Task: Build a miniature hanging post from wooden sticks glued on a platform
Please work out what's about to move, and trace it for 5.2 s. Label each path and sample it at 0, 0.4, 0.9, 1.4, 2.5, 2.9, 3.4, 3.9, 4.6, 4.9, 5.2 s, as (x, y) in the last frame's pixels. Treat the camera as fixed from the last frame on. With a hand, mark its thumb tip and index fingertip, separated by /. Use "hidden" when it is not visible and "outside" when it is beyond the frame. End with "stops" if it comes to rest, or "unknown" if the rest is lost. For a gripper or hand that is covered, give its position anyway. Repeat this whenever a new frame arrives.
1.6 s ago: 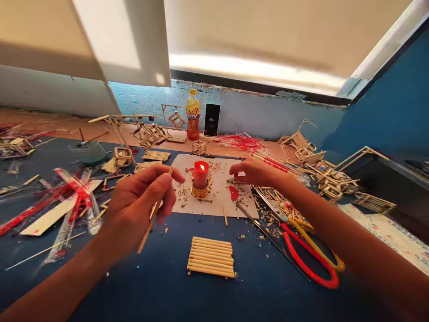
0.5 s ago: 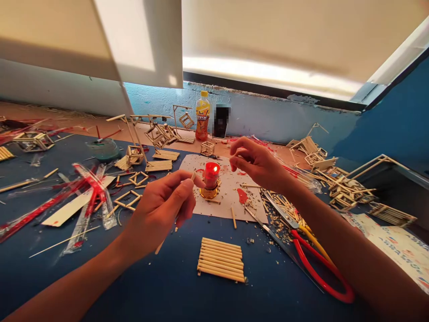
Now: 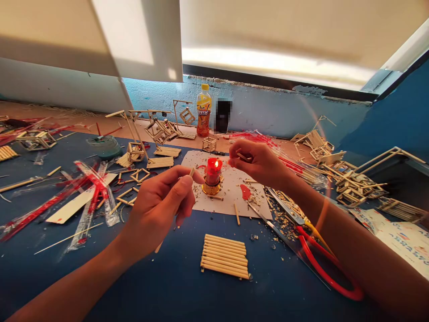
long wooden stick: (174, 211) (175, 210) (174, 210) (175, 209) (176, 209) (176, 209) (193, 210) (239, 228) (237, 229) (236, 230) (234, 231)
translucent glue stick: (227, 159) (226, 159) (227, 159) (226, 160) (226, 161) (225, 160) (252, 140) (274, 177) (264, 187) (263, 189) (262, 190)
left hand: (191, 175)/(201, 184) (191, 175)/(200, 183) (190, 176)/(202, 184) (192, 176)/(203, 184) (191, 179)/(202, 185) (192, 176)/(204, 185) (208, 169)/(215, 189) (250, 189)/(260, 215) (250, 196)/(260, 223) (254, 199)/(261, 225) (254, 199)/(261, 226)
right hand: (227, 162)/(233, 162) (230, 160)/(231, 161) (231, 161)/(231, 162) (233, 161)/(230, 165) (230, 158)/(227, 163) (228, 160)/(227, 162) (254, 136)/(257, 136) (280, 172)/(279, 177) (270, 183)/(272, 185) (268, 186)/(270, 186) (268, 186)/(270, 186)

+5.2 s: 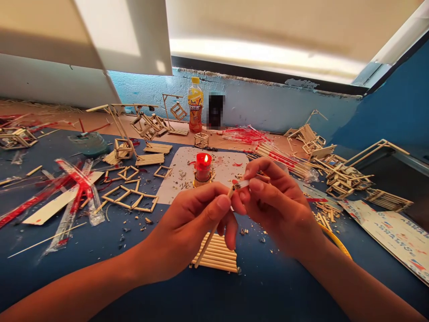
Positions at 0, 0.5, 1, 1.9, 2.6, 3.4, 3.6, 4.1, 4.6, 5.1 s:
long wooden stick: (214, 227) (211, 227) (211, 224) (213, 221) (203, 191) (203, 188) (203, 187) (209, 223) (208, 229) (214, 227)
wooden stick: (263, 178) (272, 187) (280, 201) (281, 210) (289, 182) (252, 157) (263, 160) (255, 188) (254, 195) (249, 198)
translucent glue stick: (245, 184) (246, 186) (246, 188) (244, 190) (268, 164) hidden hidden hidden hidden hidden
left hand: (235, 194)/(243, 221) (230, 196)/(239, 218) (229, 197)/(231, 222) (226, 199)/(225, 224) (209, 180)/(208, 205) (193, 167)/(200, 184) (209, 178)/(215, 196) (224, 200)/(228, 221) (227, 205)/(233, 224) (230, 210)/(233, 230)
right hand: (250, 180)/(253, 180) (250, 186)/(254, 185) (251, 190)/(252, 193) (259, 200)/(251, 203) (256, 169)/(270, 160) (246, 158)/(236, 155) (256, 165)/(235, 149) (244, 190)/(247, 188) (247, 190)/(259, 186) (243, 197)/(261, 193)

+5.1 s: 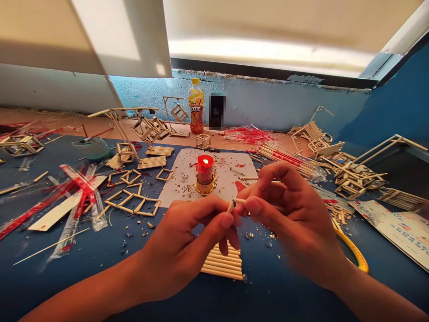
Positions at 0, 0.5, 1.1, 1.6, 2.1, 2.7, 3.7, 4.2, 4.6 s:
long wooden stick: (216, 234) (219, 232) (218, 233) (218, 236) (227, 237) (223, 231) (224, 220) (235, 217) (232, 220)
wooden stick: (253, 204) (252, 206) (250, 207) (251, 212) (260, 221) (250, 223) (262, 198) (266, 195) (264, 235)
left hand: (233, 216)/(237, 238) (234, 219)/(237, 243) (231, 219)/(233, 245) (228, 222)/(234, 245) (236, 227)/(237, 216) (234, 225)/(236, 229) (220, 198)/(216, 200) (231, 210)/(219, 184) (231, 224)/(223, 198)
right hand: (246, 203)/(265, 198) (244, 202)/(260, 195) (240, 204)/(255, 198) (242, 208)/(254, 202) (248, 220)/(261, 208) (249, 223)/(267, 215) (222, 229)/(239, 193) (224, 219)/(248, 191) (226, 222)/(250, 197)

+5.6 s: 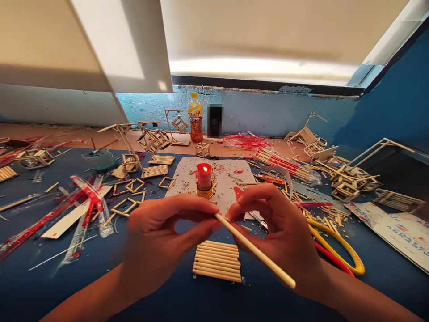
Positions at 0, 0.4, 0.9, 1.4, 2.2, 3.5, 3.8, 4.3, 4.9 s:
long wooden stick: (235, 223) (237, 222) (231, 222) hidden hidden (249, 224) (235, 246) (216, 229) (220, 231)
wooden stick: (255, 250) (258, 237) (263, 229) (262, 219) (262, 210) (270, 191) (264, 196) (248, 211) (242, 214)
left hand: (217, 223)/(222, 213) (220, 217)/(221, 213) (229, 226)/(230, 218) (226, 222)/(222, 219) (233, 229)/(228, 225) (231, 217)/(233, 218) (241, 231)/(241, 216) (238, 233)/(227, 252) (235, 233)/(233, 259)
right hand: (228, 225)/(241, 209) (232, 224)/(240, 210) (229, 232)/(251, 199) (228, 227)/(242, 200) (230, 226)/(246, 188) (243, 202)/(261, 172) (238, 201)/(255, 173) (246, 209)/(257, 169) (240, 217)/(254, 186)

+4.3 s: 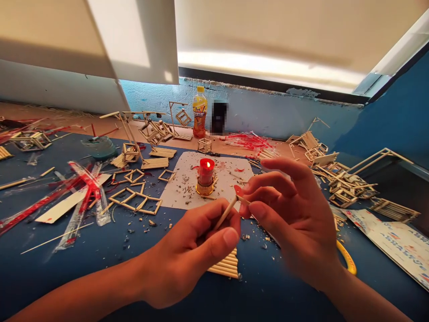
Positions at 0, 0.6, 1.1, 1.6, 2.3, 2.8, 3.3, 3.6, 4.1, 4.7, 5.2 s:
long wooden stick: (220, 223) (223, 226) (223, 227) (214, 211) (220, 217) (217, 218) (221, 220) (228, 228) (232, 234) (235, 241) (227, 253)
wooden stick: (254, 207) (247, 210) (247, 211) (245, 197) (250, 206) (251, 206) (257, 221) (255, 218) (259, 231) (266, 264) (239, 300)
left hand: (244, 228)/(230, 247) (239, 228)/(235, 254) (244, 234)/(236, 257) (251, 292)/(224, 232) (243, 292)/(222, 240) (250, 277)/(229, 239) (231, 219)/(231, 246) (237, 227)/(233, 252) (239, 237)/(232, 254) (238, 247)/(242, 268) (228, 256)/(224, 279)
right hand: (251, 206)/(267, 166) (244, 213)/(262, 182) (245, 213)/(264, 182) unknown

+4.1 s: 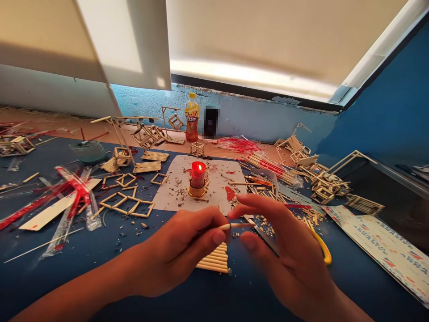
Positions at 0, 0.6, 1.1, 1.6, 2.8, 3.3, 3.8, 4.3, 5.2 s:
long wooden stick: (220, 229) (223, 235) (215, 245) (196, 261) (204, 254) (205, 227) (215, 240) (222, 257) (203, 216)
wooden stick: (243, 225) (247, 251) (224, 282) (201, 305) (221, 294) (232, 227) (249, 245) (248, 268) (241, 227)
left hand: (226, 231)/(221, 248) (225, 240)/(228, 257) (215, 246)/(212, 267) (215, 218)/(213, 220) (214, 218)/(211, 226) (218, 201)/(210, 215) (234, 239)/(222, 251) (230, 267)/(221, 276) (217, 204)/(210, 216)
right hand: (242, 239)/(240, 204) (242, 228)/(227, 202) (255, 220)/(235, 216) (250, 236)/(234, 229) (254, 219)/(238, 222) (235, 236)/(229, 210) (242, 243)/(232, 245) (241, 262)/(233, 291) (287, 245)/(276, 227)

